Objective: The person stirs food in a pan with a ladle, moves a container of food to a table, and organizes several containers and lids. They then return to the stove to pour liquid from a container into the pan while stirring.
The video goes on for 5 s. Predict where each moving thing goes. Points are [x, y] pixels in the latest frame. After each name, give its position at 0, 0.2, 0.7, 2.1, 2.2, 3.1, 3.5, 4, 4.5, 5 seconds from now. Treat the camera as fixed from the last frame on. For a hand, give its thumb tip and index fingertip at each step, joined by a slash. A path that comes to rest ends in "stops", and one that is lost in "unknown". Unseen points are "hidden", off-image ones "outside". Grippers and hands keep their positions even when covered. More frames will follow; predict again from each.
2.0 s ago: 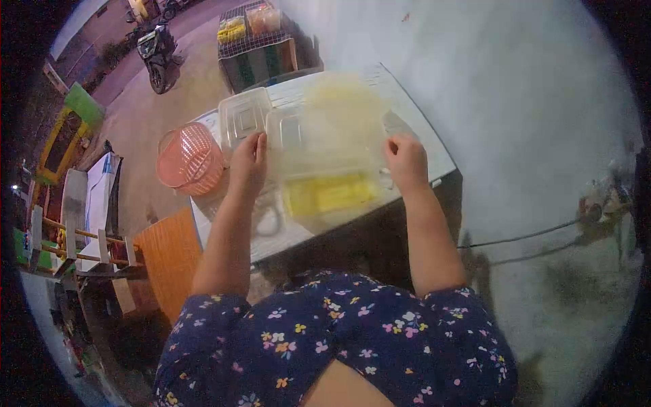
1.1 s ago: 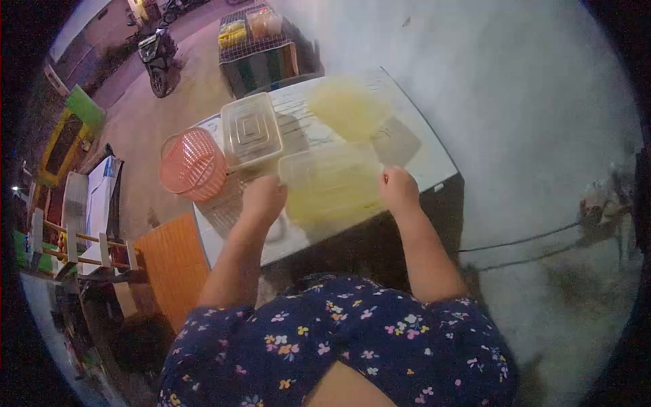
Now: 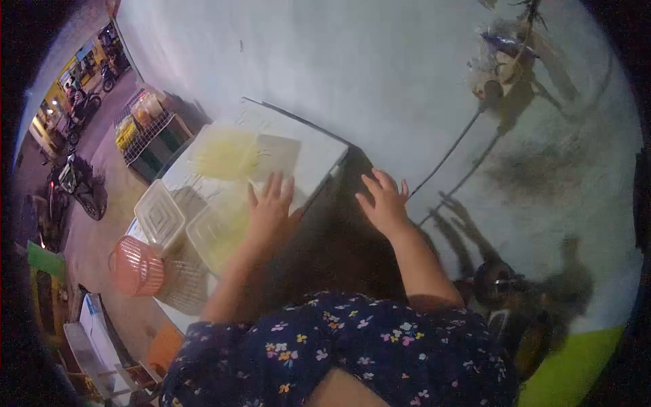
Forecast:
clear rectangular plastic container: [224, 232] [224, 232] [224, 232] [232, 237] [233, 234] [375, 195] [457, 212] [488, 287] [535, 335] [552, 359]
clear rectangular plastic lid: [218, 229] [218, 229] [227, 228] [224, 231] [224, 229] [378, 187] [463, 206] [495, 286] outside outside
left hand: [300, 210]/[290, 178] [296, 213]/[283, 182] [203, 251]/[195, 255] [201, 256]/[199, 263] [203, 256]/[201, 263] [332, 179]/[327, 188] [433, 184]/[417, 187] [491, 238]/[478, 239] [539, 305]/[532, 303] [557, 337]/[551, 336]
right hand: [360, 196]/[367, 177] [351, 199]/[356, 182] [269, 202]/[272, 196] [270, 208]/[271, 198] [272, 207]/[273, 197] [418, 195]/[422, 192] [488, 235]/[490, 230] [505, 328]/[512, 324] outside unknown

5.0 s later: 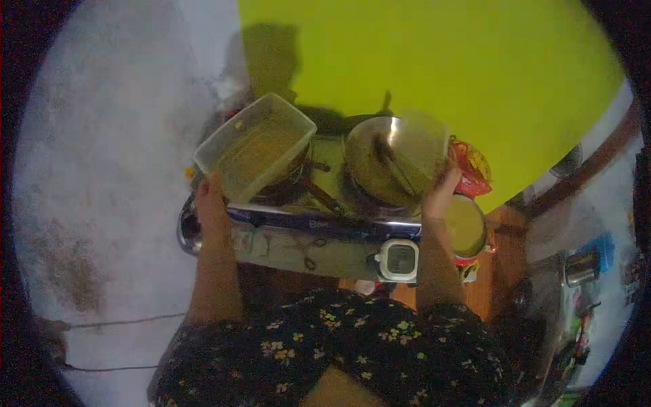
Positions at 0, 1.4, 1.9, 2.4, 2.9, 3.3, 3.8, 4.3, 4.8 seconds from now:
clear rectangular plastic container: [254, 149] [198, 150] [203, 145] [203, 150] [199, 143] [200, 144] [196, 139] [200, 136] [195, 141]
clear rectangular plastic lid: [419, 148] [375, 152] stops
metal ladle with dark handle: [310, 164] [310, 164] [306, 158] [302, 152] [307, 154] [303, 163] [309, 162] stops
left hand: [213, 171]/[219, 173] [171, 172]/[170, 189] [177, 161]/[177, 170] [180, 164]/[178, 175] [184, 161]/[178, 176] [183, 166]/[180, 178] [180, 162]/[176, 171] stops
right hand: [434, 172]/[446, 156] [294, 163]/[299, 160] [282, 194]/[272, 181] [299, 152]/[299, 143] [303, 147]/[303, 146] [297, 155]/[299, 157] [306, 152]/[306, 152] [302, 154]/[304, 156] [304, 144]/[304, 151]

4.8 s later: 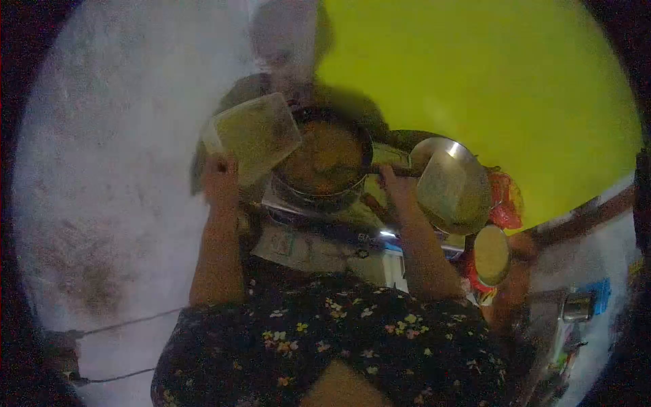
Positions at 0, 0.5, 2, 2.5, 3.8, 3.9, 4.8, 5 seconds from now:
clear rectangular plastic container: [254, 137] [272, 144] [259, 139] [260, 140] [261, 141] [260, 141] [274, 148] [272, 146]
metal ladle with dark handle: [367, 169] [362, 137] [362, 170] [364, 136] [356, 174] [357, 173] [321, 144] [350, 131]
left hand: [234, 154]/[227, 166] [246, 152]/[239, 159] [233, 156]/[232, 168] [237, 157]/[233, 166] [239, 159]/[231, 164] [238, 161]/[230, 166] [243, 158]/[242, 165] [239, 160]/[239, 166]
right hand: [380, 163]/[377, 170] [369, 139]/[371, 134] [375, 166]/[372, 171] [380, 132]/[376, 138] [368, 168]/[368, 173] [371, 165]/[370, 173] [329, 155]/[330, 145] [367, 135]/[365, 131]

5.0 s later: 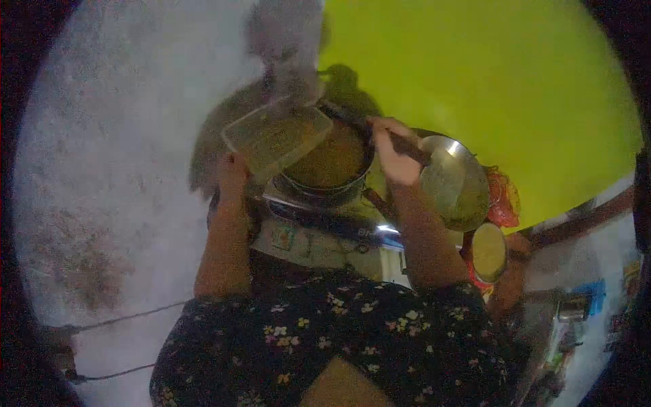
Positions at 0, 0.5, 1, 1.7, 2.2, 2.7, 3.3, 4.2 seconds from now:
clear rectangular plastic container: [276, 138] [263, 130] [258, 130] [294, 136] [325, 139] [338, 130] [424, 149] [482, 197]
metal ladle with dark handle: [358, 122] [365, 161] [368, 168] [347, 135] [403, 139] [413, 163] [510, 207] [525, 229]
left hand: [242, 151]/[242, 158] [236, 147]/[235, 157] [235, 148]/[229, 160] [257, 146]/[252, 154] [280, 145]/[278, 147] [308, 140]/[306, 146] [396, 155]/[390, 159] [471, 202]/[461, 198]
right hand: [375, 126]/[373, 123] [377, 157]/[377, 161] [383, 161]/[381, 168] [361, 149]/[357, 138] [414, 159]/[414, 147] [417, 192]/[420, 175] [517, 231]/[515, 223] [528, 246]/[527, 242]

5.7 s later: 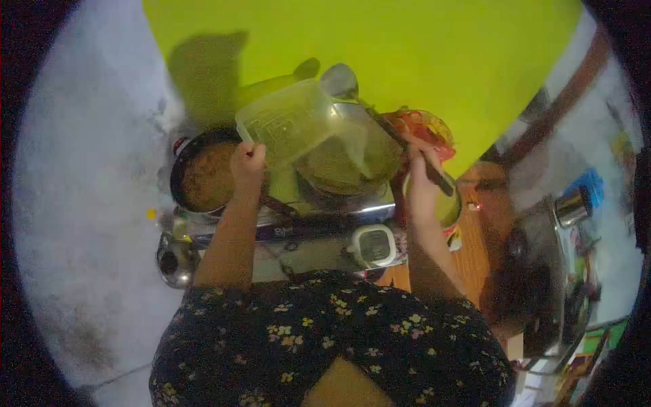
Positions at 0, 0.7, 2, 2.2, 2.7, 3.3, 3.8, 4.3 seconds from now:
clear rectangular plastic container: [287, 122] [186, 148] [168, 140] [186, 135] [304, 118] [341, 133] [344, 139] [343, 142]
metal ladle with dark handle: [387, 126] [206, 167] [241, 146] [307, 123] [406, 136] [437, 143] [436, 142] [423, 135]
left hand: [260, 147]/[255, 155] [180, 180]/[175, 189] [174, 174]/[169, 174] [175, 159]/[172, 163] [269, 137]/[271, 142] [314, 143]/[315, 147] [320, 153]/[316, 158] [316, 154]/[315, 164]
right hand: [410, 150]/[406, 141] [237, 193]/[218, 182] [261, 166]/[252, 152] [330, 137]/[329, 129] [435, 156]/[432, 150] [461, 162]/[457, 157] [457, 162]/[454, 155] [450, 153]/[446, 148]

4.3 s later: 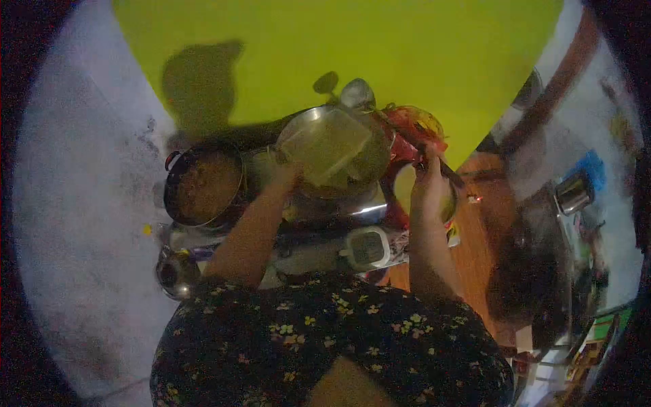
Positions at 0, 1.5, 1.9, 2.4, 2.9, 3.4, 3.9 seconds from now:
clear rectangular plastic container: [327, 147] [275, 153] stops
metal ladle with dark handle: [403, 133] [207, 178] [189, 186] [194, 178] [210, 187] [206, 187] [190, 175]
left hand: [301, 161]/[301, 170] [151, 230]/[136, 220] [151, 207]/[141, 201] [155, 200]/[146, 198] [155, 200]/[149, 199] stops
right hand: [432, 150]/[429, 144] [216, 177]/[216, 177] [199, 191]/[193, 185] [205, 188]/[196, 178] [217, 180]/[220, 180] [212, 182]/[214, 182] [199, 180]/[200, 173]

